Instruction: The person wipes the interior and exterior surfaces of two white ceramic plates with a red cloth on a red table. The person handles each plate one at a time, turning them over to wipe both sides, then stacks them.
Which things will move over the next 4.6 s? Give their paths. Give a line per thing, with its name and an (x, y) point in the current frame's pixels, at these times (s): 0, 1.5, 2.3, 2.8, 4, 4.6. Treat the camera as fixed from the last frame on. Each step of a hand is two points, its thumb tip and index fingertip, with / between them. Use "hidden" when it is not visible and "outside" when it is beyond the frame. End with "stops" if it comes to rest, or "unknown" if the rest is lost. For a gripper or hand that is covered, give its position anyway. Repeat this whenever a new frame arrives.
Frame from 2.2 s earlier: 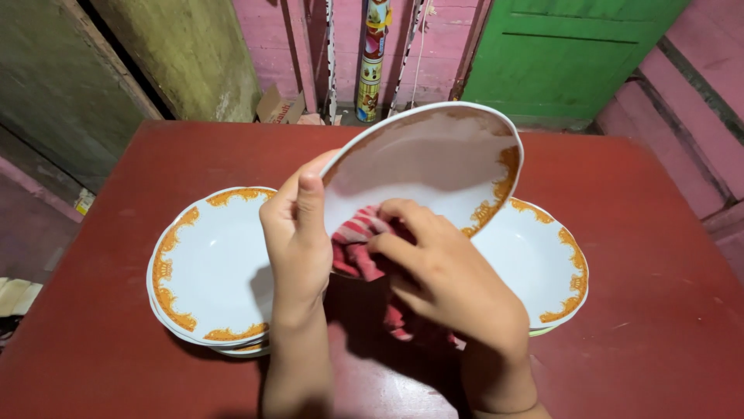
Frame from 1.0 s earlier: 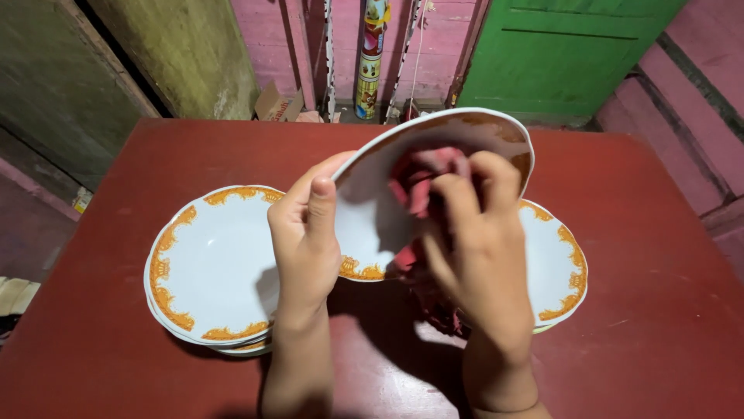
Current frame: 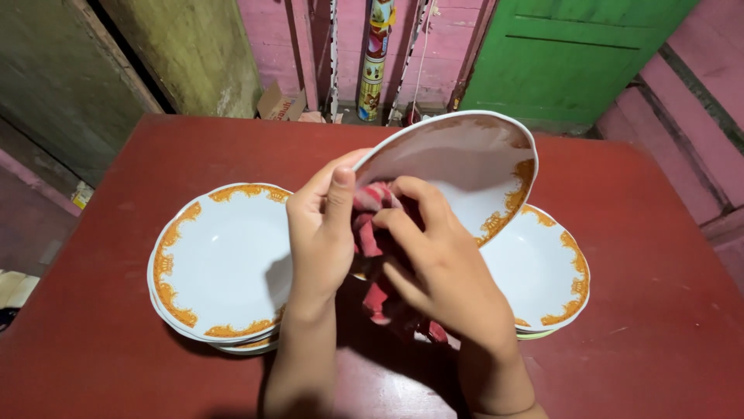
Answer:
white ceramic plate with orange rim pattern: (439, 189) (424, 195) (425, 165) (392, 140) (372, 146) (427, 203)
red striped cloth: (377, 233) (432, 195) (376, 185) (440, 179) (373, 221) (518, 129)
left hand: (346, 168)/(380, 154) (326, 168)/(361, 149) (327, 153)/(360, 147) (335, 165)/(337, 118) (271, 184)/(308, 188) (378, 229)/(350, 279)
right hand: (393, 255)/(384, 222) (439, 211)/(443, 182) (365, 259)/(373, 177) (404, 233)/(428, 191) (349, 275)/(348, 258) (516, 159)/(509, 126)

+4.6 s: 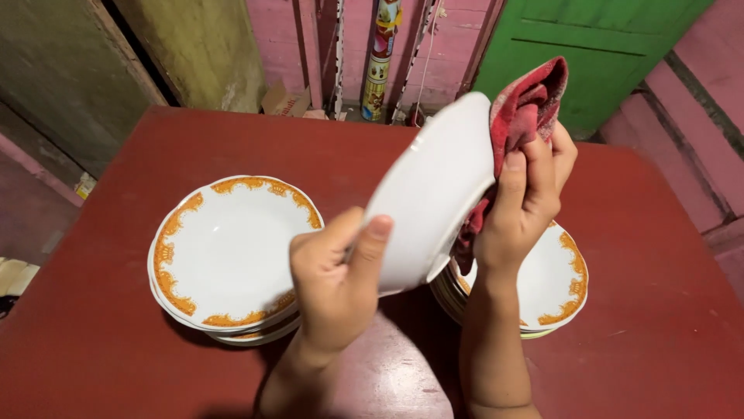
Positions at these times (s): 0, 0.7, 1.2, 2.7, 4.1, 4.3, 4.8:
white ceramic plate with orange rim pattern: (428, 196) (431, 185) (330, 150) (407, 169) (363, 161) (369, 160) (411, 231)
red striped cloth: (521, 126) (490, 142) (434, 149) (492, 178) (477, 167) (411, 193) (464, 174)
left hand: (379, 220)/(349, 269) (397, 215)/(363, 263) (227, 198)/(263, 161) (337, 223)/(322, 274) (265, 185)/(305, 176) (279, 176)/(316, 184) (388, 213)/(353, 257)
right hand: (518, 155)/(512, 123) (480, 181)/(474, 156) (436, 195)/(435, 157) (477, 221)/(476, 200) (466, 198)/(464, 176) (394, 237)/(407, 230) (450, 201)/(451, 185)

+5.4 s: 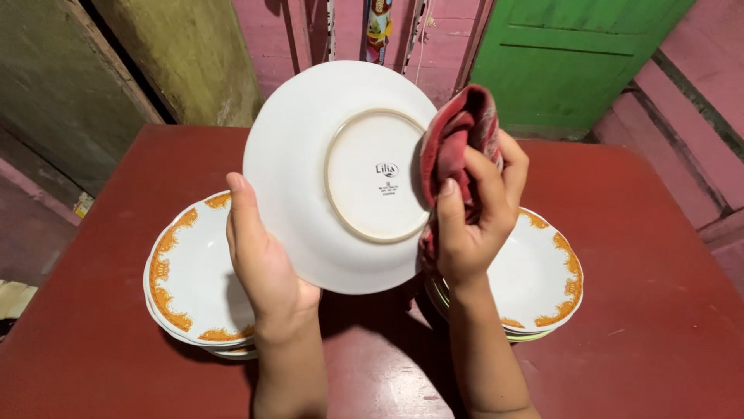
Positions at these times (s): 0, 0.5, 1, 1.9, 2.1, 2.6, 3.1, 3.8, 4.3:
white ceramic plate with orange rim pattern: (346, 177) (379, 169) (390, 231) (344, 172) (375, 170) (388, 220) (336, 169) (395, 239) (354, 173)
red striped cloth: (458, 154) (379, 210) (456, 164) (395, 182) (380, 201) (459, 146) (417, 186) (449, 180) (452, 162)
left hand: (230, 160)/(281, 150) (301, 183)/(335, 220) (366, 214)/(334, 260) (251, 188)/(284, 157) (315, 193)/(335, 227) (346, 214)/(330, 262) (236, 200)/(270, 159) (371, 217)/(356, 277) (263, 176)/(314, 181)
right hand: (450, 181)/(456, 155) (367, 254)/(372, 240) (449, 190)/(448, 165) (384, 226)/(392, 206) (362, 240)/(370, 228) (457, 172)/(455, 147) (418, 222)/(421, 209) (443, 197)/(445, 192) (455, 182)/(449, 165)

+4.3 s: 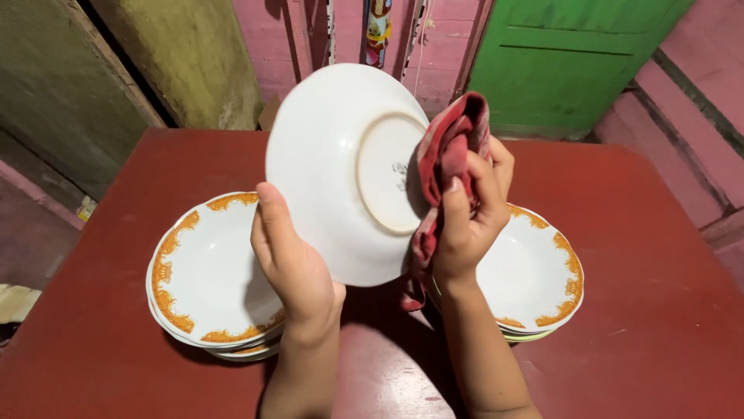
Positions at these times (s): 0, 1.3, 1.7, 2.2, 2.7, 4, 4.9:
white ceramic plate with orange rim pattern: (351, 175) (332, 176) (366, 173) (387, 230) (324, 174) (321, 168) (386, 235)
red striped cloth: (449, 163) (411, 181) (366, 226) (459, 160) (401, 177) (409, 183) (436, 169)
left hand: (261, 178)/(311, 183) (232, 178)/(282, 170) (291, 182)/(320, 225) (351, 211)/(342, 252) (222, 167)/(265, 153) (218, 178)/(257, 149) (369, 207)/(360, 263)
right hand: (452, 183)/(446, 166) (407, 203)/(417, 188) (343, 263)/(360, 266) (454, 183)/(454, 162) (397, 202)/(404, 181) (405, 206)/(412, 191) (429, 190)/(432, 170)

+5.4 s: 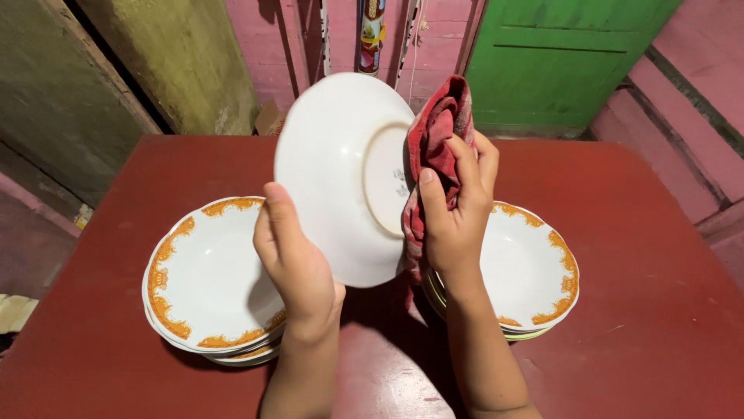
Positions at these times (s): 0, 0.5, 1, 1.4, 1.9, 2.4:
white ceramic plate with orange rim pattern: (351, 179) (321, 170) (372, 222) (350, 201) (378, 226) (316, 178)
red striped cloth: (437, 145) (362, 203) (416, 184) (409, 186) (437, 167) (423, 172)
left hand: (268, 180)/(313, 194) (248, 193)/(286, 197) (348, 212)/(325, 259) (300, 201)/(292, 252) (354, 216)/(324, 260) (220, 202)/(252, 185)
right hand: (429, 172)/(442, 142) (345, 249)/(355, 222) (414, 217)/(412, 198) (405, 216)/(404, 193) (437, 192)/(431, 173) (423, 196)/(419, 172)

